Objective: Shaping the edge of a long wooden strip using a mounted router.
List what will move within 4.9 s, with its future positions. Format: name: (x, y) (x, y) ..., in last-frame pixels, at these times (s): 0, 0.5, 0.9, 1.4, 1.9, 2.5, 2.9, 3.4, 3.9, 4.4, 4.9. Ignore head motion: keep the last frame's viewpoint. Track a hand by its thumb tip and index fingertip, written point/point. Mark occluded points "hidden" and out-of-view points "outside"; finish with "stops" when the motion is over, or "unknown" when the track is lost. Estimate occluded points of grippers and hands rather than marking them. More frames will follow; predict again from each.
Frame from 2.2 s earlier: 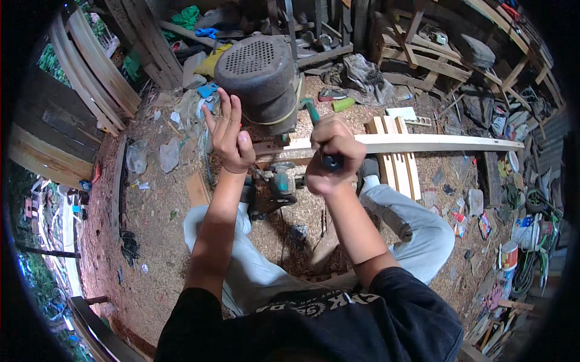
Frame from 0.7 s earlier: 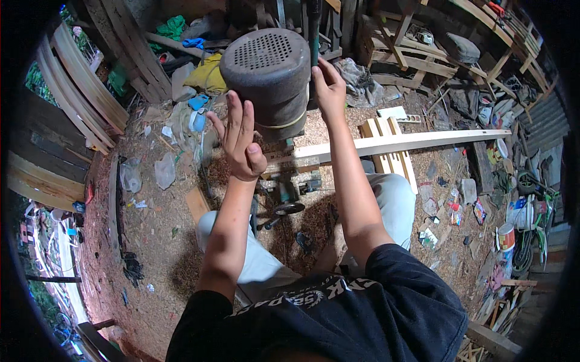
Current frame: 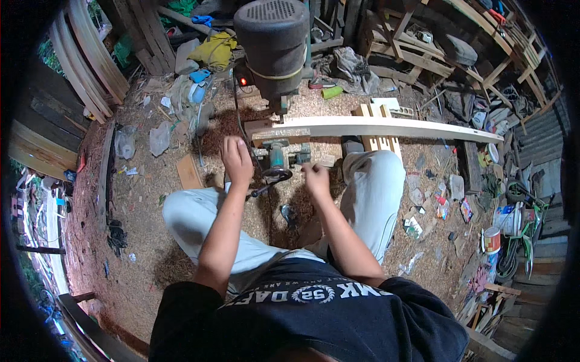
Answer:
green feed lever with black grip: (308, 32) (308, 32) (308, 32) (308, 32) (308, 32) (308, 32) (308, 32) (308, 32) (308, 32) (308, 32) outside
left hand: (242, 141)/(242, 143) (258, 193)/(252, 190) (258, 188)/(255, 196) (261, 188)/(252, 192) (260, 188)/(249, 192) (261, 187)/(250, 190) (259, 187)/(249, 190) (258, 187)/(247, 191) (267, 191)/(255, 192) (288, 138)/(288, 121) (285, 110)/(280, 86)
right hand: (306, 163)/(304, 168) (287, 180)/(289, 185) (283, 178)/(285, 182) (284, 178)/(284, 182) (282, 178)/(281, 180) (283, 177)/(283, 179) (280, 177)/(279, 180) (279, 178)/(279, 180) (291, 179)/(291, 182) (323, 109)/(317, 112) outside

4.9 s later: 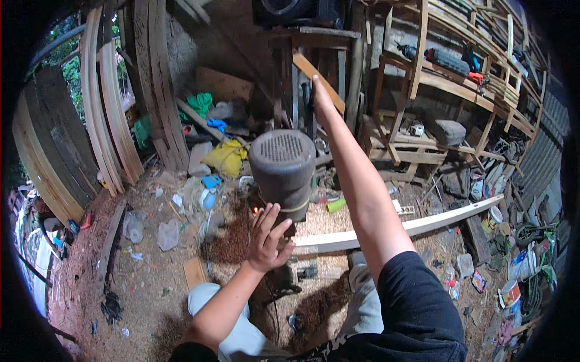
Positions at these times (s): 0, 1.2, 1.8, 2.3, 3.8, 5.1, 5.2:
green feed lever with black grip: (314, 116) (331, 178) (349, 220) (333, 244) (317, 254) (329, 246) (327, 245)
grey machine motor head: (283, 167) (275, 180) (282, 185) (277, 188) (293, 189) (278, 193) (278, 195)
left hand: (294, 242)/(289, 221) (280, 217)/(265, 186) (286, 220)/(274, 189) (274, 225)/(266, 194) (269, 237)/(272, 213) (278, 253)/(281, 229) (269, 266)/(273, 241)
right hand: (313, 77)/(308, 82) (320, 106)/(306, 127) (331, 177)/(329, 195) (338, 227)/(329, 233) (317, 281)/(322, 287) (352, 237)/(324, 240) (354, 251)/(328, 230)

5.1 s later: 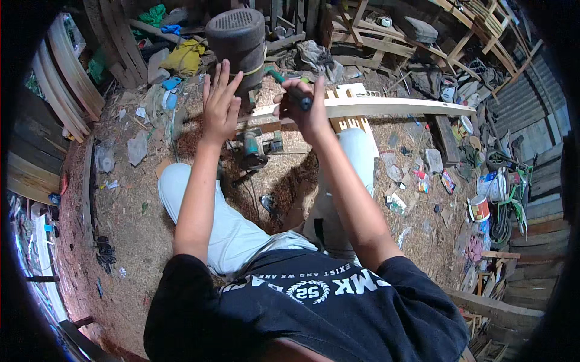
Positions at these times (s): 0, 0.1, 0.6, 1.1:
green feed lever with black grip: (290, 88) (287, 86) (274, 33) (273, 16)
left hand: (238, 95)/(241, 73) (228, 106)/(233, 84) (229, 127)/(239, 111) (224, 136)/(226, 137)
right hand: (313, 81)/(285, 87) (316, 92)/(289, 78) (280, 34)/(284, 24) (266, 77)/(268, 76)

